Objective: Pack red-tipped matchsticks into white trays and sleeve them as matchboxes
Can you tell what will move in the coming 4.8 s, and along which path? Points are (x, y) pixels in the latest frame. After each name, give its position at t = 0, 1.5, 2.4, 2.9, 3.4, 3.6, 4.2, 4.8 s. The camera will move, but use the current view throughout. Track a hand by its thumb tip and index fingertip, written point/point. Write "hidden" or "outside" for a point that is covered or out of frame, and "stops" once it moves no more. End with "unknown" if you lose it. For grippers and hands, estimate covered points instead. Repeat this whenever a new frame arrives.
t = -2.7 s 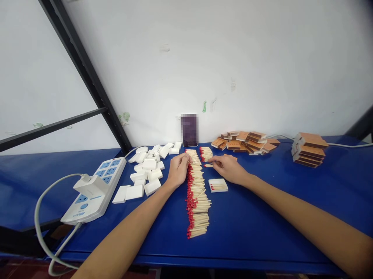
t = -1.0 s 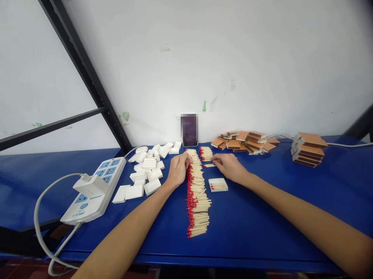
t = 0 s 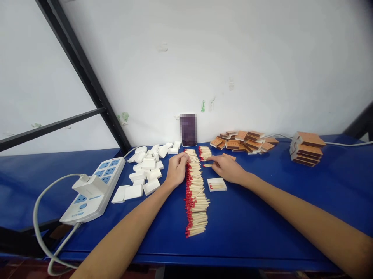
small bunch of red-tipped matchsticks: (208, 165) (208, 165) (208, 165) (208, 165) (208, 165) (208, 165) (209, 166) (214, 172)
right hand: (214, 163)/(206, 162) (214, 163)/(206, 164) (213, 164)/(206, 164) (213, 164)/(205, 163) (212, 163)/(206, 163) (212, 163)/(207, 163) (210, 167)/(207, 167) (213, 170)/(215, 174)

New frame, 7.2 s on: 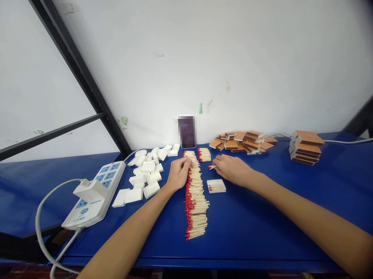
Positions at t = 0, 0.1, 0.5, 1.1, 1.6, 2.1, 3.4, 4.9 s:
small bunch of red-tipped matchsticks: (213, 167) (212, 168) (212, 168) (213, 169) (213, 171) (214, 183) (213, 185) (215, 186)
right hand: (216, 168)/(216, 168) (216, 168)/(216, 167) (215, 167)/(217, 168) (216, 169)/(218, 171) (214, 174)/(220, 178) (218, 187)/(219, 190) (210, 188)/(207, 191) (210, 189)/(212, 186)

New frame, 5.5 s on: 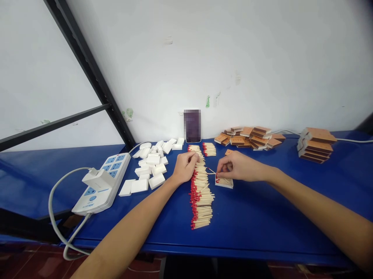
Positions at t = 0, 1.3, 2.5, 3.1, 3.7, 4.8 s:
single red-tipped matchstick: (212, 170) (212, 170) (221, 166) hidden hidden hidden
right hand: (217, 178)/(220, 178) (225, 186)/(225, 178) (226, 168)/(229, 170) (223, 185)/(223, 177) (227, 182)/(225, 178) (216, 154)/(211, 155)

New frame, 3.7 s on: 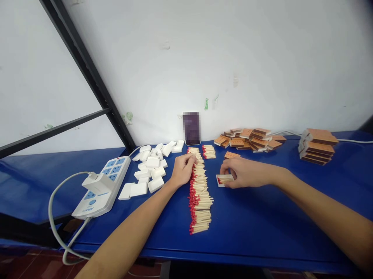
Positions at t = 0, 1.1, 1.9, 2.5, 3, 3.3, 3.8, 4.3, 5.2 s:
small pile of red-tipped matchsticks: (209, 152) (209, 152) (209, 154) (209, 156) (211, 160) (211, 156) stops
right hand: (227, 185)/(225, 181) (215, 156)/(211, 156) (213, 162)/(209, 155) (202, 143)/(201, 146) (205, 149)/(203, 150) (214, 146)/(209, 144) (215, 167)/(214, 165) (215, 168)/(214, 170) (217, 169)/(217, 172)

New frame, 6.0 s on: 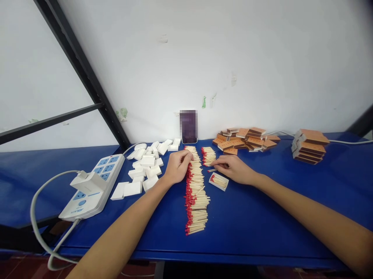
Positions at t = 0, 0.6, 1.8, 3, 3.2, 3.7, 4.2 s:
left hand: (191, 153)/(193, 163) (212, 193)/(214, 192) (182, 149)/(188, 157) (188, 151)/(192, 162) (188, 151)/(193, 161) stops

